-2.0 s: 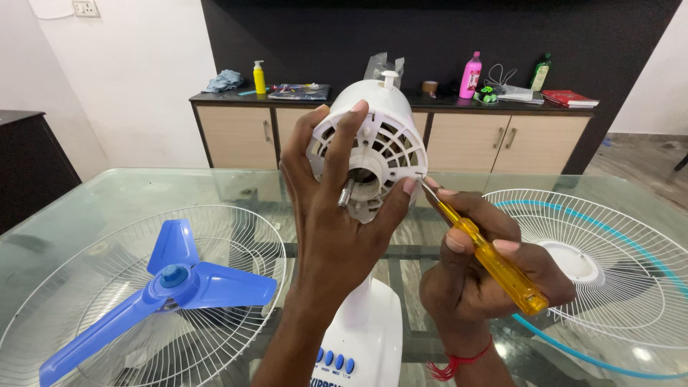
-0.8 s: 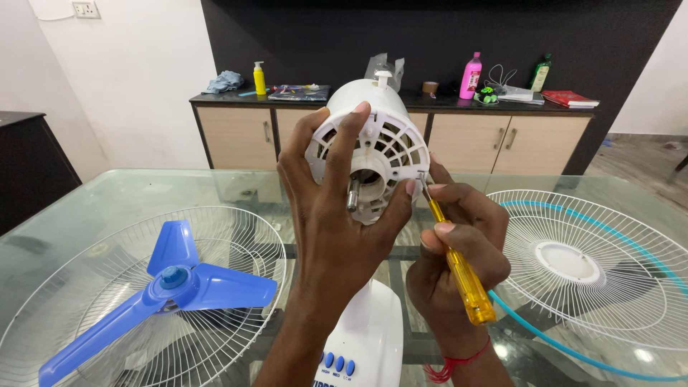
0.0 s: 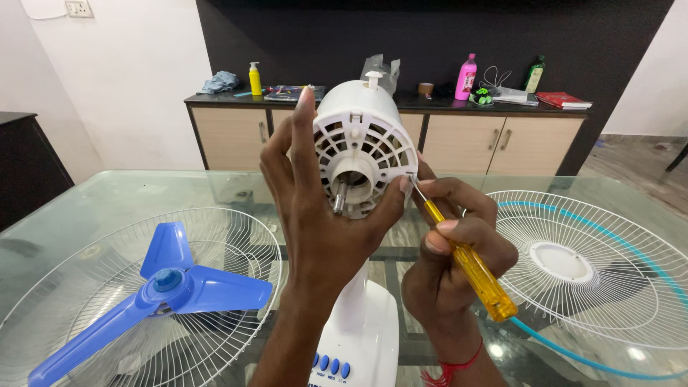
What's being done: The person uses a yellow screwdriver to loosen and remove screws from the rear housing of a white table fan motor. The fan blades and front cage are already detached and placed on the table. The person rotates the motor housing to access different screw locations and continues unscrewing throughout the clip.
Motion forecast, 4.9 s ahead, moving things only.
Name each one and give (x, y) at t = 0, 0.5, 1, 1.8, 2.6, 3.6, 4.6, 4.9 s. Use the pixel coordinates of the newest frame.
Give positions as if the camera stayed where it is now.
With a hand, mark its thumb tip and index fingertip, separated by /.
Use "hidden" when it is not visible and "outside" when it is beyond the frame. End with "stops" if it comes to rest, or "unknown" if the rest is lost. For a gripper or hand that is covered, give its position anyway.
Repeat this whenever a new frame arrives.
yellow screwdriver: (462, 252) (445, 260) (482, 243) (485, 238) (484, 246) (487, 244) (481, 247) (486, 220)
left hand: (401, 188)/(308, 106) (397, 183)/(321, 116) (406, 184)/(329, 119) (395, 189)/(310, 123) (396, 192)/(314, 119) (392, 193)/(311, 121) (394, 192)/(312, 119) (390, 195)/(311, 118)
right hand: (430, 237)/(451, 221) (410, 233)/(429, 221) (449, 231)/(474, 219) (464, 231)/(474, 221) (462, 239)/(477, 225) (462, 238)/(476, 225) (451, 237)/(461, 229) (488, 215)/(475, 204)

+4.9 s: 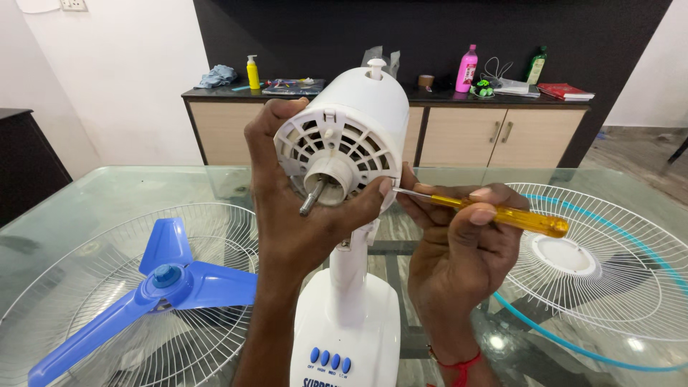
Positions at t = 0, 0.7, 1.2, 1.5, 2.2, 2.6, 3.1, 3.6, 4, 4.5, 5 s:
yellow screwdriver: (484, 211) (461, 174) (441, 158) (436, 160) (439, 153) (436, 152) (444, 154) (448, 154) (445, 166) (441, 158) (442, 166)
white table fan motor head: (343, 135) (338, 136) (342, 137) (346, 139) (363, 137) (370, 136) stops
left hand: (384, 186)/(301, 106) (374, 183)/(294, 108) (373, 184)/(293, 99) (376, 185)/(297, 98) (365, 188)/(301, 86) (365, 189)/(308, 85) (369, 184)/(318, 101) (368, 187)/(323, 101) (372, 182)/(319, 99) (372, 188)/(327, 100) (375, 179)/(324, 102)
right hand: (485, 205)/(473, 195) (464, 171)/(486, 138) (450, 161)/(467, 128) (447, 159)/(456, 128) (441, 160)/(463, 122) (440, 155)/(455, 119) (448, 156)/(466, 125) (452, 156)/(477, 117) (448, 165)/(468, 147) (443, 155)/(455, 127) (436, 161)/(459, 142)

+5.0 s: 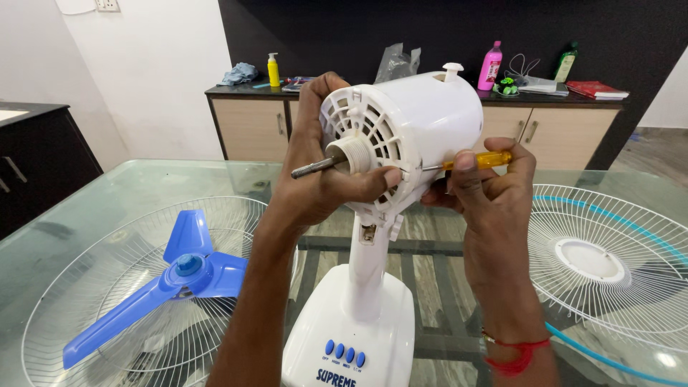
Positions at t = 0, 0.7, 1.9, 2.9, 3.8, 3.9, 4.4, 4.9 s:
yellow screwdriver: (469, 162) (460, 167) (491, 196) (437, 195) (444, 191) (452, 194) (434, 186) (434, 187)
white table fan motor head: (401, 132) (394, 133) (381, 133) (383, 152) (377, 140) stops
left hand: (402, 174)/(352, 97) (412, 186)/(356, 96) (420, 184)/(336, 96) (345, 172)/(340, 113) (397, 132)/(385, 94) (394, 140)/(382, 108) (385, 137)/(397, 102) (378, 137)/(397, 105)
right hand: (464, 157)/(487, 139) (481, 159)/(469, 162) (455, 190)/(553, 204) (421, 220)/(450, 212) (429, 218)/(451, 201) (436, 217)/(456, 200) (411, 195)/(440, 188) (414, 188)/(460, 196)

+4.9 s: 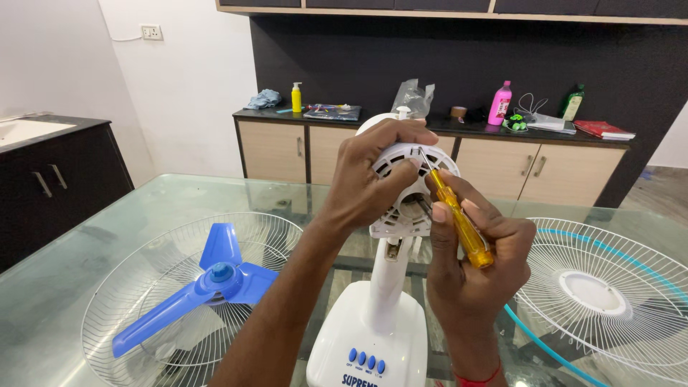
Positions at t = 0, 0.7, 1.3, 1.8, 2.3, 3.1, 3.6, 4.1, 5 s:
yellow screwdriver: (454, 207) (460, 210) (464, 201) (455, 204) (462, 197) (486, 113) (446, 94) (415, 101) (403, 123)
left hand: (410, 167)/(425, 143) (411, 163)/(428, 141) (408, 161)/(428, 139) (407, 160)/(416, 137) (405, 160)/(414, 137) (405, 157)/(410, 131) (404, 158)/(401, 142) (401, 156)/(397, 147) (401, 158)/(396, 149)
right hand: (439, 207)/(473, 215) (447, 210)/(478, 209) (453, 197)/(465, 191) (446, 198)/(460, 196) (453, 184)/(466, 192) (499, 90)/(493, 96) (445, 74)/(460, 50) (408, 80)/(409, 62) (399, 111)/(399, 117)

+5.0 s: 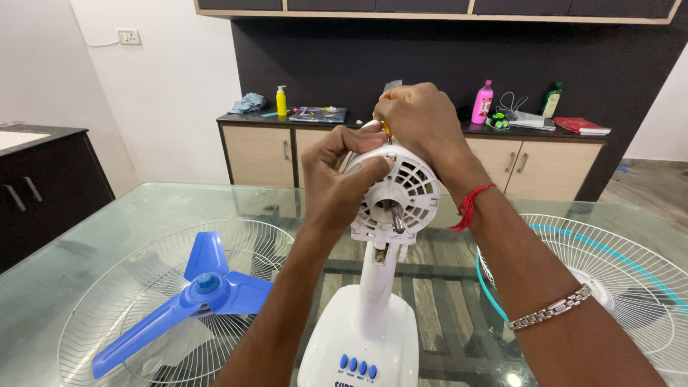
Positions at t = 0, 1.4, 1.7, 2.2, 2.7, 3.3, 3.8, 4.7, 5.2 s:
yellow screwdriver: (386, 125) (381, 108) (395, 86) (438, 107) (494, 168) (445, 240) (398, 240) (377, 248) (383, 250)
left hand: (385, 161)/(379, 152) (381, 163)/(377, 148) (384, 160)/(378, 149) (386, 159)/(381, 146) (394, 160)/(388, 139) (368, 205)/(346, 159) (356, 213)/(345, 173) (357, 216)/(346, 178) (358, 217)/(349, 181)
right hand: (382, 113)/(382, 119) (374, 98)/(374, 83) (387, 71)/(394, 33) (438, 85)/(442, 102) (507, 156)/(525, 155) (433, 236)/(486, 237) (385, 243)/(422, 243) (361, 245)/(387, 248) (366, 246)/(391, 248)

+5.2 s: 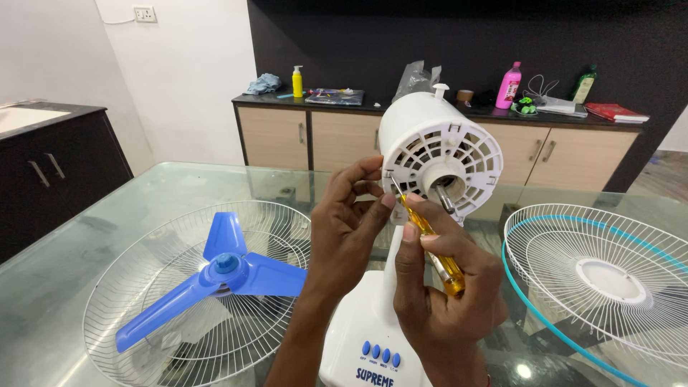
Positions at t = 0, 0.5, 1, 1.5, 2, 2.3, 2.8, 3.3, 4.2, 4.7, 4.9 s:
yellow screwdriver: (428, 235) (432, 233) (439, 232) (442, 228) (446, 228) (447, 227) (441, 227) (437, 237) (445, 246) (463, 249) (453, 245)
white table fan motor head: (437, 152) (433, 149) (434, 148) (434, 148) (433, 148) (433, 148) (431, 148) (420, 146) stops
left hand: (394, 199)/(384, 161) (395, 196)/(385, 163) (399, 198)/(388, 164) (399, 193)/(387, 163) (395, 193)/(386, 162) (394, 192)/(385, 160) (391, 194)/(384, 166) (393, 199)/(383, 174) (394, 192)/(390, 178) (408, 211)/(385, 175) (415, 235)/(399, 189)
right hand: (407, 230)/(438, 233) (412, 224)/(444, 234) (418, 223)/(456, 225) (414, 222)/(463, 224) (420, 220)/(468, 226) (423, 220)/(469, 227) (417, 220)/(463, 234) (411, 228)/(456, 240) (424, 230)/(465, 245) (443, 245)/(495, 253) (432, 239)/(490, 249)

